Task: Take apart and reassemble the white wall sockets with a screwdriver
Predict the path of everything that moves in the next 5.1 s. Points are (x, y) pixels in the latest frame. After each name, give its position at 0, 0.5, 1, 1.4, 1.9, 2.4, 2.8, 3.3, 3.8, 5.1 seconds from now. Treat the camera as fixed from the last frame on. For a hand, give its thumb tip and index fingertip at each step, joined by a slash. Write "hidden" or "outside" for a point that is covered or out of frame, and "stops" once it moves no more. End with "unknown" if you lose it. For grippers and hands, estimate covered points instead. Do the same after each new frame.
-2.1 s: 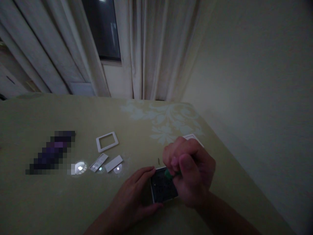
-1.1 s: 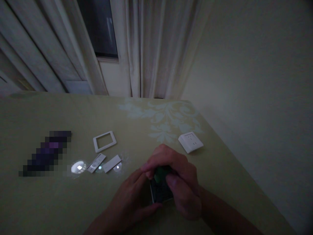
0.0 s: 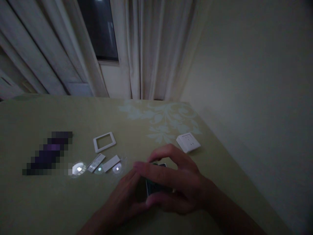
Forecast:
green-handled screwdriver: hidden (157, 177) (156, 171) (155, 168) (157, 169) (158, 171) (156, 166) (148, 173) (151, 178) (149, 167)
right hand: (151, 198)/(138, 169) (156, 180)/(144, 159) (161, 180)/(140, 153) (161, 173)/(142, 150) (155, 175)/(147, 153) (153, 176)/(145, 147) (153, 170)/(143, 145) (156, 176)/(138, 159) (153, 181)/(137, 162) (148, 173)/(137, 153)

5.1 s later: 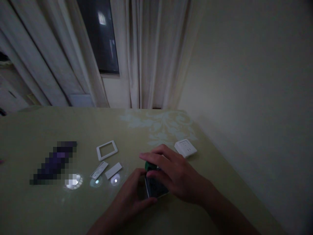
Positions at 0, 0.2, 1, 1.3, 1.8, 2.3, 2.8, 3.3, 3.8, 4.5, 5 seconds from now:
green-handled screwdriver: (150, 168) (149, 170) (184, 154) (185, 155) (180, 159) (180, 159) (187, 154) (187, 155) (195, 163) (189, 169) (190, 170)
black switch base in white box: (157, 185) (158, 184) (165, 199) (165, 199) (165, 199) (165, 199) (165, 199) (169, 200) (164, 192) (162, 188) (162, 188)
small metal screw: hidden hidden (156, 166) (155, 165) (154, 164) (154, 165) (158, 171) (162, 177) (167, 184) stops
left hand: (154, 198)/(151, 177) (154, 197)/(152, 177) (150, 168)/(154, 167) (149, 173)/(156, 175) (152, 163)/(153, 164) (153, 164)/(154, 166) (171, 186)/(171, 189) (171, 193)/(173, 196) (164, 210)/(167, 174) (162, 202)/(164, 172) (162, 202)/(164, 172)
right hand: (149, 174)/(140, 157) (149, 177)/(139, 161) (201, 150)/(200, 150) (201, 150)/(200, 150) (195, 152)/(195, 151) (196, 152)/(195, 151) (204, 149)/(203, 151) (204, 149)/(203, 151) (210, 150)/(208, 149) (200, 156)/(202, 150) (201, 158)/(204, 151)

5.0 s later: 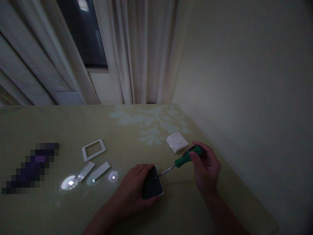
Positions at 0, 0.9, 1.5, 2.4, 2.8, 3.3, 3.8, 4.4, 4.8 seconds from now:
green-handled screwdriver: (179, 163) (179, 164) (173, 170) (154, 160) (153, 160) (162, 168) (160, 161) (159, 162) (162, 159)
left hand: (153, 197)/(155, 167) (156, 195)/(157, 181) (157, 195)/(157, 182) (153, 191)/(155, 167) (154, 190)/(156, 169) (153, 191)/(156, 167) stops
right hand: (190, 151)/(193, 144) (189, 153)/(193, 145) (176, 164)/(180, 150) (158, 160)/(141, 144) (151, 164)/(140, 146) (152, 167)/(149, 154) (157, 163)/(148, 144) (152, 165)/(144, 147) (153, 163)/(147, 142)

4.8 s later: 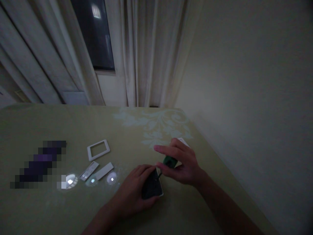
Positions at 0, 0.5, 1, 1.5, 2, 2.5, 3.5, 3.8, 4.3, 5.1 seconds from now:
green-handled screwdriver: (168, 164) (162, 163) (164, 167) (163, 168) (163, 161) (162, 164) (165, 158) (167, 159) (157, 161) (154, 164)
left hand: (155, 196)/(158, 169) (155, 197)/(158, 170) (155, 196)/(159, 172) (154, 196)/(158, 169) (155, 195)/(158, 170) (155, 195)/(158, 171) (154, 195)/(158, 169) (149, 208)/(155, 167) (151, 201)/(154, 178) (152, 201)/(157, 177)
right hand: (158, 167)/(154, 146) (161, 164)/(150, 145) (159, 169)/(153, 157) (159, 163)/(154, 152) (156, 169)/(152, 147) (157, 169)/(153, 157) (158, 167)/(156, 155) (163, 162)/(157, 148) (152, 165)/(148, 148) (149, 170)/(145, 153)

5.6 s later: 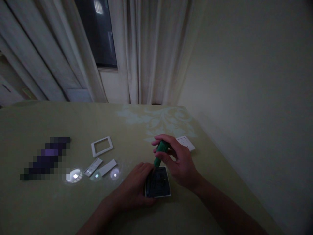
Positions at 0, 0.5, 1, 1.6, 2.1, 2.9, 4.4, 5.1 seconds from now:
green-handled screwdriver: (158, 159) (158, 159) (154, 169) (191, 156) (184, 176) (176, 160) stops
white rectangular rocker cover: (108, 168) (108, 168) (108, 168) (108, 168) (110, 167) (164, 184) (162, 187) (160, 183)
left hand: (153, 198)/(157, 177) (154, 197)/(157, 177) (157, 197)/(161, 175) (138, 186)/(141, 159) (114, 170)/(119, 166) (161, 175)/(160, 174) (157, 173)/(151, 172) (155, 174)/(156, 171)
right hand: (156, 155)/(155, 139) (154, 157)/(154, 140) (158, 170)/(145, 159) (209, 166)/(216, 163) (191, 189)/(193, 194) (160, 182)/(160, 173) (161, 198)/(156, 171) (161, 197)/(155, 171)

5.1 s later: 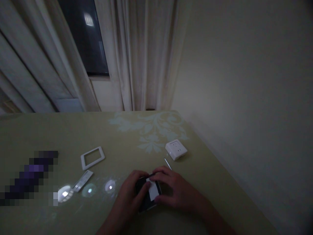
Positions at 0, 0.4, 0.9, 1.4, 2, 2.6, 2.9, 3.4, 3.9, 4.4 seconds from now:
black switch base in white box: (149, 195) (151, 193) (150, 193) (151, 193) (147, 193) (148, 186) stops
white rectangular rocker cover: (153, 190) (153, 190) (154, 191) (154, 187) (151, 188) (152, 183) stops
white rectangular rocker cover: (83, 181) (83, 181) (83, 181) (83, 181) (87, 175) (127, 171) (143, 182) (145, 180) (145, 185) (144, 184)
left hand: (149, 181)/(150, 178) (150, 186)/(153, 183) (149, 191)/(154, 184) (148, 190)/(155, 181) (87, 176)/(82, 180) (129, 170)/(130, 166) (138, 184)/(140, 191) (144, 189)/(146, 180) (143, 195)/(146, 183) (143, 192)/(145, 173)
right hand: (156, 205)/(148, 179) (153, 196)/(149, 183) (154, 201)/(147, 183) (152, 203)/(148, 180) (152, 201)/(148, 180) (150, 194)/(150, 176) (144, 204)/(147, 170) (144, 198)/(143, 176) (150, 200)/(147, 178) (151, 198)/(148, 178)

